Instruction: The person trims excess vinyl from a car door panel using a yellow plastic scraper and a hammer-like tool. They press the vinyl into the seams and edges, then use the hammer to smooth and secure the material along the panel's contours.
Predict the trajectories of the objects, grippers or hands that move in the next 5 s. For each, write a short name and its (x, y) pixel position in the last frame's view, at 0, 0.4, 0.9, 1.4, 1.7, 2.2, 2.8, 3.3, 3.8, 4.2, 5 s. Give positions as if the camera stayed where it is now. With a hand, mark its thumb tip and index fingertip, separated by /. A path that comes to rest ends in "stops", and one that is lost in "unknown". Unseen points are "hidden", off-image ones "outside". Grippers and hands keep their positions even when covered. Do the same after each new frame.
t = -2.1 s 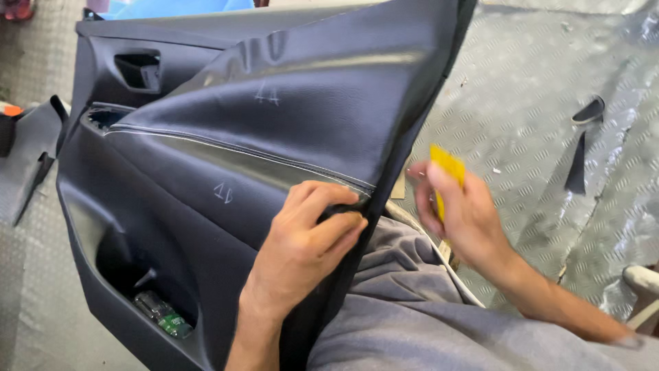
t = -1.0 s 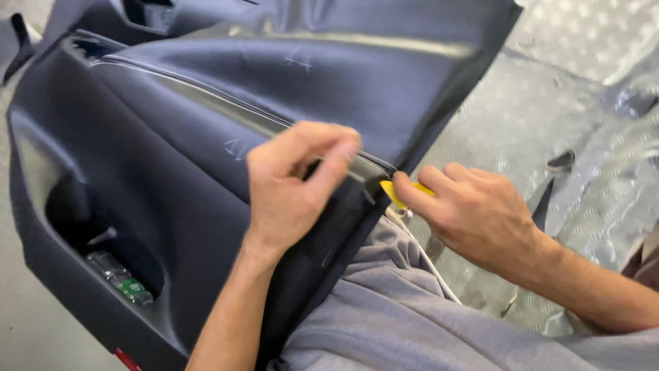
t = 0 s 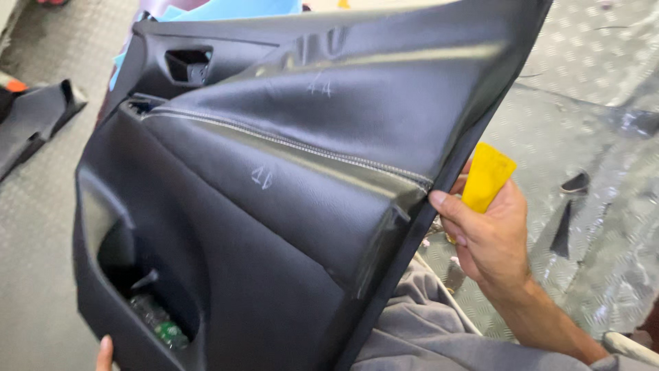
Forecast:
black vinyl-covered car door panel: (268, 180) (273, 177) (270, 189) (352, 156) (342, 161) (321, 164) (308, 169) (292, 166) stops
yellow plastic scraper: (484, 182) (488, 183) (489, 200) (489, 201) (479, 205) (449, 249) (443, 248) (442, 235) (444, 242) (465, 219) (441, 201)
left hand: (116, 308)/(135, 311) (153, 311)/(142, 317) (396, 284)/(390, 242) (438, 211)/(436, 193) (433, 227)/(440, 209) (424, 238)/(432, 216) (391, 181)/(391, 177) (422, 202)/(401, 180) (414, 208)/(410, 183) (411, 204)/(410, 184) (418, 207)/(416, 170)
right hand: (437, 200)/(453, 167) (449, 195)/(471, 178) (452, 208)/(465, 180) (459, 207)/(463, 188) (468, 209)/(462, 199) (446, 228)/(421, 232) (434, 220)/(420, 229) (433, 210)/(425, 219) (431, 208)/(418, 226) (430, 193)/(433, 222) (441, 208)/(425, 215)

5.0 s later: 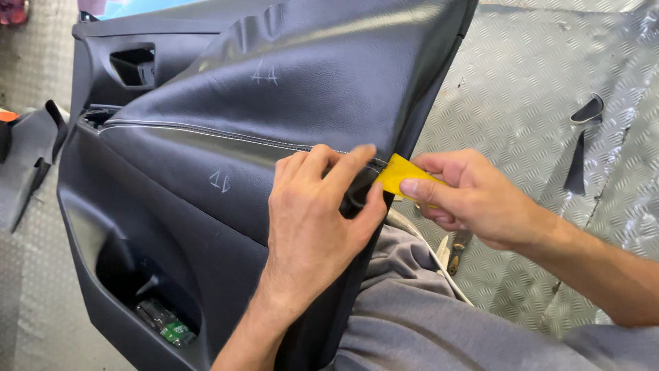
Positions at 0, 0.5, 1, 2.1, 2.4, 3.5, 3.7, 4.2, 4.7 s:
yellow plastic scraper: (410, 177) (416, 180) (419, 202) (418, 201) (414, 199) (408, 202) (406, 200) (410, 200) (405, 211)
left hand: (374, 189)/(366, 151) (380, 182)/(371, 155) (371, 189)/(368, 156) (368, 185)/(363, 159) (369, 187)/(364, 159) (366, 193)/(362, 161) (365, 190)/(361, 161) (368, 200)/(364, 163) (351, 208)/(345, 187)
right hand: (408, 185)/(397, 193) (421, 184)/(411, 194) (424, 201)/(403, 200) (423, 200)/(403, 198) (417, 196)/(397, 194) (411, 201)/(393, 199) (407, 202)/(392, 194) (412, 203)/(395, 198) (407, 213)/(394, 212)

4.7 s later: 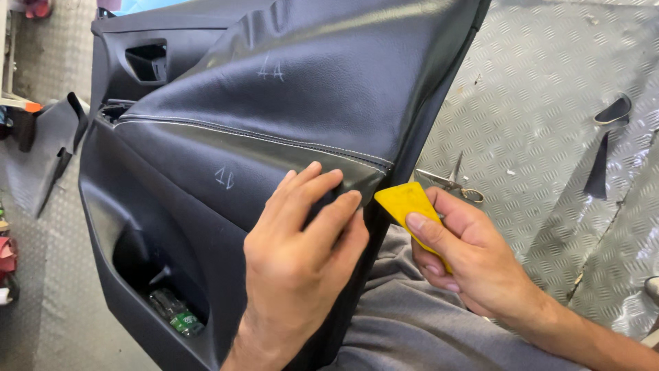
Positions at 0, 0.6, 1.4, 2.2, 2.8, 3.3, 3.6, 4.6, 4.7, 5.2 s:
black vinyl-covered car door panel: (247, 165) (262, 167) (232, 173) (217, 175) (215, 177) (217, 175) (221, 173) (272, 141) (274, 128) (295, 106)
yellow plastic scraper: (414, 214) (454, 222) (323, 265) (277, 288) (244, 296) (301, 274) (347, 249) (510, 213) (524, 217) (524, 217)
left hand: (357, 212)/(351, 191) (354, 212)/(351, 188) (362, 216)/(354, 169) (352, 212)/(354, 170) (359, 221)/(356, 180) (359, 198)/(356, 176) (355, 199)/(354, 178) (356, 194)/(352, 171) (354, 195)/(352, 170) (363, 184)/(360, 171)
right hand: (416, 217)/(403, 215) (419, 210)/(400, 209) (414, 207)/(406, 213) (384, 194)/(381, 204) (386, 186)/(394, 209) (398, 184)/(392, 204) (441, 184)/(424, 203) (484, 231)/(521, 228) (460, 233)/(493, 230) (447, 236)/(472, 236)

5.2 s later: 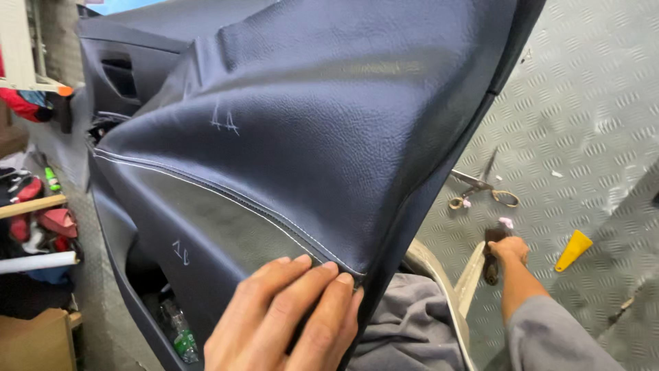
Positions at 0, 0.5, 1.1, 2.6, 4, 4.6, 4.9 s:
black vinyl-covered car door panel: (257, 180) (256, 183) (288, 189) (252, 214) (223, 235) (233, 227) (238, 225)
metal putty knife with dark handle: (493, 255) (497, 237) (461, 251) (461, 339) outside (464, 360) (463, 356)
left hand: (349, 280)/(340, 277) (367, 261)/(353, 251) (379, 274)/(383, 256) (377, 277)/(384, 262) (367, 275)/(365, 255) stops
right hand: (479, 239)/(510, 239) (498, 212)/(511, 212) (422, 241)/(422, 213) (410, 285)/(387, 265) (394, 273)/(374, 257) (405, 276)/(381, 253) (401, 274)/(376, 256)

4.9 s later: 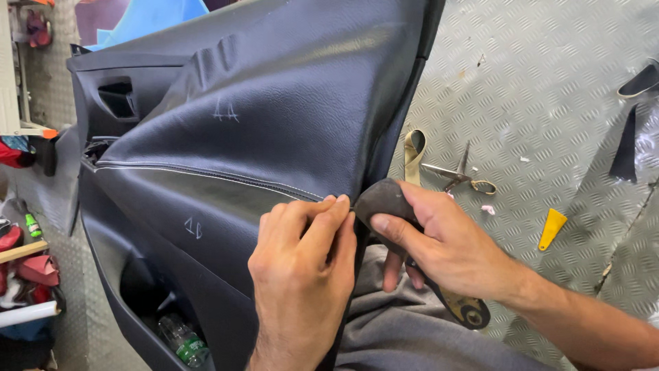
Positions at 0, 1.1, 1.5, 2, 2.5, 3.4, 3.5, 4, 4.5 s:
black vinyl-covered car door panel: (237, 185) (222, 203) (226, 199) (239, 188) (239, 190) (261, 171) (260, 172) (260, 183) (251, 183)
metal putty knife with dark handle: (419, 256) (423, 270) (419, 261) (416, 253) (425, 260) (423, 275) (422, 274) (421, 280) (406, 290)
left hand: (349, 219)/(345, 203) (344, 223)/(342, 201) (344, 223)/(342, 203) (346, 219)/(345, 198) (349, 221)/(346, 200) (352, 244)/(336, 211) (337, 241)/(334, 213) (343, 258)/(339, 231) (334, 260)/(335, 228)
right hand: (377, 224)/(357, 216) (379, 229)/(361, 215) (376, 222)/(361, 210) (373, 218)/(359, 210) (373, 218)/(359, 211) (384, 233)/(363, 222) (384, 234)/(363, 223) (379, 238)/(360, 229) (371, 238)/(350, 236)

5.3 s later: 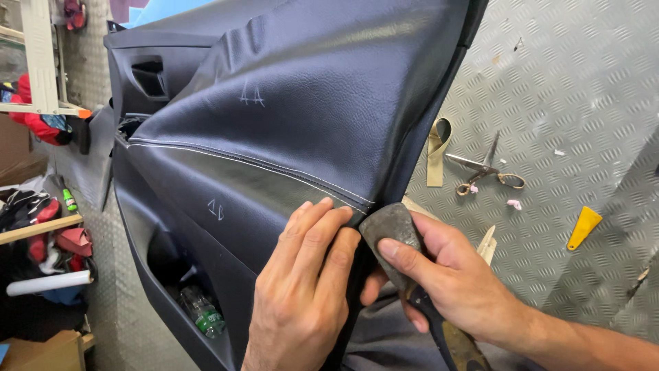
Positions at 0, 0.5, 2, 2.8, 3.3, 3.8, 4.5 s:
black vinyl-covered car door panel: (263, 173) (261, 173) (232, 190) (221, 191) (222, 193) (225, 191) (227, 188)
metal putty knife with dark handle: (418, 293) (414, 296) (411, 298) (403, 296) (410, 294) (423, 287) (399, 297)
left hand: (345, 254)/(349, 225) (350, 259)/(350, 225) (343, 267)/(338, 234) (340, 229)/(333, 208) (346, 235)/(335, 212) (345, 224)/(333, 208) (349, 232)/(336, 213)
right hand: (385, 241)/(362, 238) (381, 238)/(359, 236) (376, 232)/(361, 241) (377, 228)/(364, 237) (375, 230)/(365, 237) (391, 227)/(374, 228) (374, 221)/(365, 230)

